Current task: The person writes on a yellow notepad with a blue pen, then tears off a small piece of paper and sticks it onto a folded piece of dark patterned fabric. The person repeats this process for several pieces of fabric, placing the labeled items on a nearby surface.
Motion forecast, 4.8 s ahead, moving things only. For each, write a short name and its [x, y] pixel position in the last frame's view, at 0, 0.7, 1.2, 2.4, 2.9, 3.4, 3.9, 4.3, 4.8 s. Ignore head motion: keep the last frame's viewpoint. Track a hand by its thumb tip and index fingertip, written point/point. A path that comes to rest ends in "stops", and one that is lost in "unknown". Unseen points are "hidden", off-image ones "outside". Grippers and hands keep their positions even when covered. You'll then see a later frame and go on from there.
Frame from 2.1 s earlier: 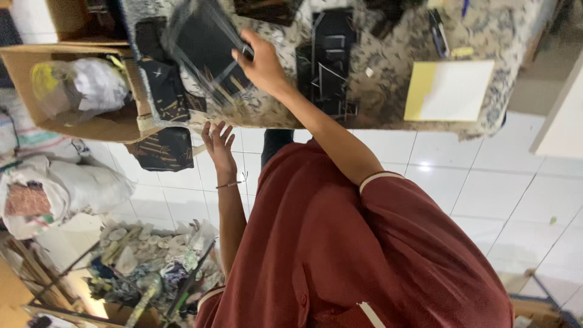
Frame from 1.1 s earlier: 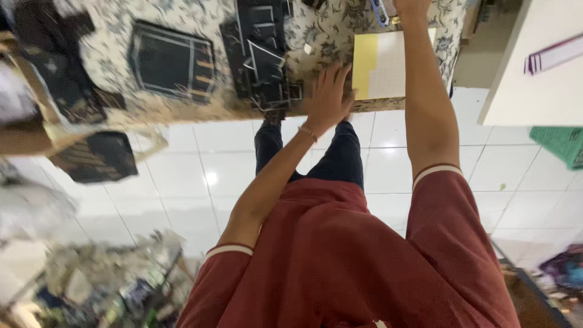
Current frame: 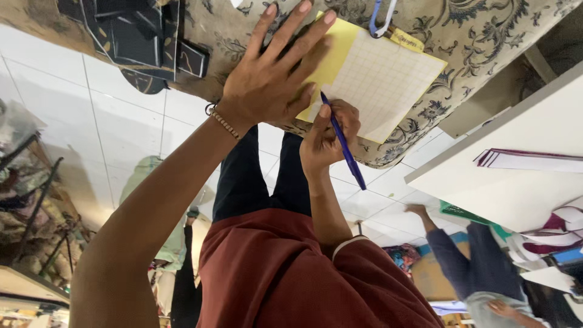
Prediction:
blue pen: [343, 140] [339, 141] [341, 145] [341, 147] [341, 146] [340, 150] stops
left hand: [310, 82]/[322, 42] [313, 83]/[332, 46] [315, 84]/[333, 45] [311, 80]/[332, 40] [311, 79]/[330, 40] stops
right hand: [328, 106]/[335, 108] [327, 105]/[337, 105] [328, 110]/[336, 111] [325, 112]/[334, 114] [324, 111]/[333, 111] [322, 114]/[329, 117] [321, 114]/[328, 116] [320, 118]/[329, 121] [319, 118]/[327, 121]

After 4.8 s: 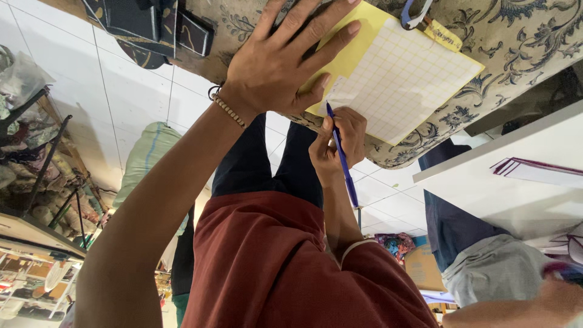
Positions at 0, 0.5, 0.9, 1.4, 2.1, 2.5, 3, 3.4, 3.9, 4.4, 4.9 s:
blue pen: [343, 155] [342, 157] [344, 158] [341, 158] [343, 161] [351, 162] [409, 124] [412, 107] [406, 110] [405, 115] [402, 115]
left hand: [319, 69]/[347, 27] [320, 71]/[350, 30] [319, 72]/[348, 30] [324, 68]/[350, 30] [320, 70]/[354, 25] [321, 70]/[353, 26] [332, 78]/[351, 37] [339, 80]/[365, 40] stops
right hand: [327, 115]/[334, 118] [328, 116]/[335, 120] [328, 120]/[336, 124] [327, 119]/[334, 122] [327, 121]/[335, 126] [331, 123]/[340, 126] [394, 80]/[400, 82] [397, 61]/[399, 61] [392, 63]/[396, 65] [391, 69]/[391, 71] [388, 68]/[392, 71]

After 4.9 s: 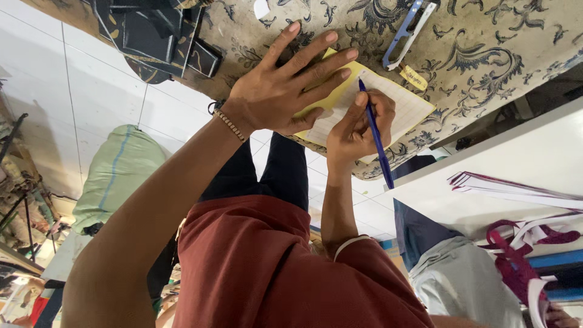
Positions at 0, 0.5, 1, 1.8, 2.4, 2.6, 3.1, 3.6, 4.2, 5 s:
blue pen: [376, 133] [379, 137] [377, 137] [378, 140] [373, 137] [378, 138] [372, 139] [375, 139] [371, 141] [373, 147]
left hand: [323, 105]/[342, 71] [324, 105]/[343, 69] [321, 101]/[342, 69] [324, 100]/[344, 66] [319, 94]/[343, 62] [319, 95]/[342, 63] [323, 95]/[344, 59] stops
right hand: [364, 93]/[366, 96] [363, 97]/[365, 100] [362, 98]/[366, 100] [363, 99]/[367, 102] [360, 96]/[365, 98] [361, 97]/[367, 99] [358, 100]/[365, 101] [361, 99]/[365, 103] [358, 103]/[364, 105] [357, 108]/[361, 111]

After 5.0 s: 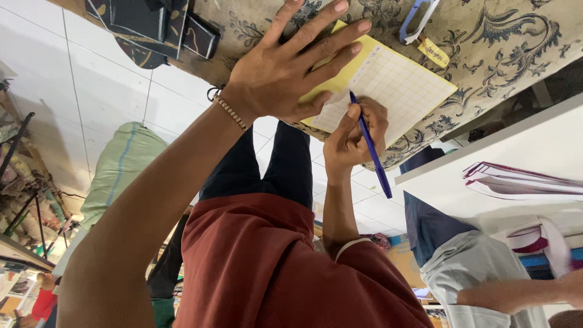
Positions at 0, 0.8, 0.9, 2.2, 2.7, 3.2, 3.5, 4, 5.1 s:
yellow sheet of white labels: [376, 84] [376, 84] [376, 84] [376, 84] [376, 84] [376, 84] [376, 84] [376, 84] [357, 142]
blue pen: [371, 144] [363, 141] [364, 142] [363, 148] [363, 150] [358, 148] [359, 150] [404, 144] [426, 158]
left hand: [319, 88]/[342, 47] [317, 88]/[342, 47] [317, 88]/[342, 47] [320, 85]/[348, 47] [319, 87]/[348, 45] [318, 80]/[350, 43] [318, 83]/[350, 45] [318, 86]/[347, 45] [332, 110]/[312, 91]
right hand: [355, 102]/[360, 106] [352, 100]/[357, 102] [351, 101]/[357, 104] [349, 106]/[356, 109] [349, 108]/[355, 111] [346, 110]/[352, 111] [346, 109]/[352, 112] [391, 125]/[378, 122] [356, 145]/[384, 134]

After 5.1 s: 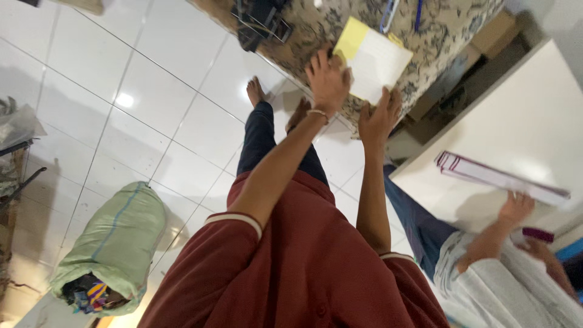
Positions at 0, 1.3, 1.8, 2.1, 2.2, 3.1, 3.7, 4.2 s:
yellow sheet of white labels: [372, 60] [209, 106] [186, 91] [192, 80] [191, 78] [159, 80] [165, 80] [168, 81]
stack of dark patterned fabric pieces with chalk outline: hidden [251, 44] [251, 44] [251, 44] [251, 44] [251, 44] [255, 18] [253, 19]
small white label sticker: hidden hidden hidden [184, 84] [207, 71] [242, 44] [260, 30] [260, 30]
left hand: [350, 69]/[338, 55] [199, 111]/[202, 100] [181, 98]/[178, 83] [185, 88]/[183, 76] [180, 81]/[178, 71] [147, 86]/[143, 84] [151, 85]/[146, 81] [153, 84]/[150, 83]
right hand: [368, 101]/[386, 87] [194, 114]/[190, 104] [171, 96]/[172, 92] [183, 85]/[184, 83] [206, 72]/[207, 72] [262, 33]/[271, 16] [271, 15]/[279, 6] [270, 38]/[281, 23]

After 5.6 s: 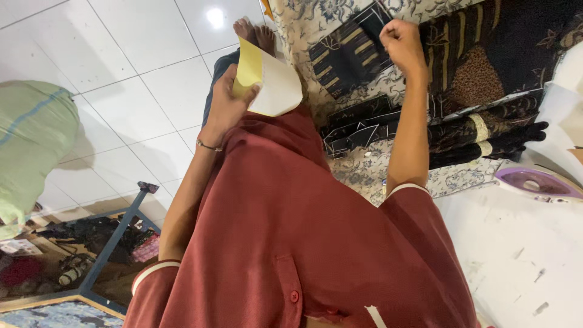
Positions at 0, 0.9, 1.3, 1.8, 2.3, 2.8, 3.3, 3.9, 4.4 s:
yellow sheet of white labels: [268, 80] [269, 81] [268, 81] [271, 77] [256, 72] [257, 68] [263, 65] [262, 77] [260, 77]
small white label sticker: hidden hidden hidden hidden hidden [272, 82] [278, 78] [318, 68] [344, 62]
left hand: [258, 85]/[253, 80] [260, 85]/[256, 79] [263, 87]/[259, 77] [268, 86]/[264, 76] [266, 83]/[260, 69] [268, 85]/[260, 69] [267, 83]/[261, 66] [254, 79]/[247, 60] [253, 78]/[248, 62]
right hand: [386, 33]/[384, 34] [368, 47]/[371, 49] [394, 37]/[401, 32] [278, 88]/[282, 77] [272, 87]/[275, 78] [274, 85]/[276, 79] [283, 80]/[285, 75] [342, 63]/[344, 65] [323, 81]/[331, 72]

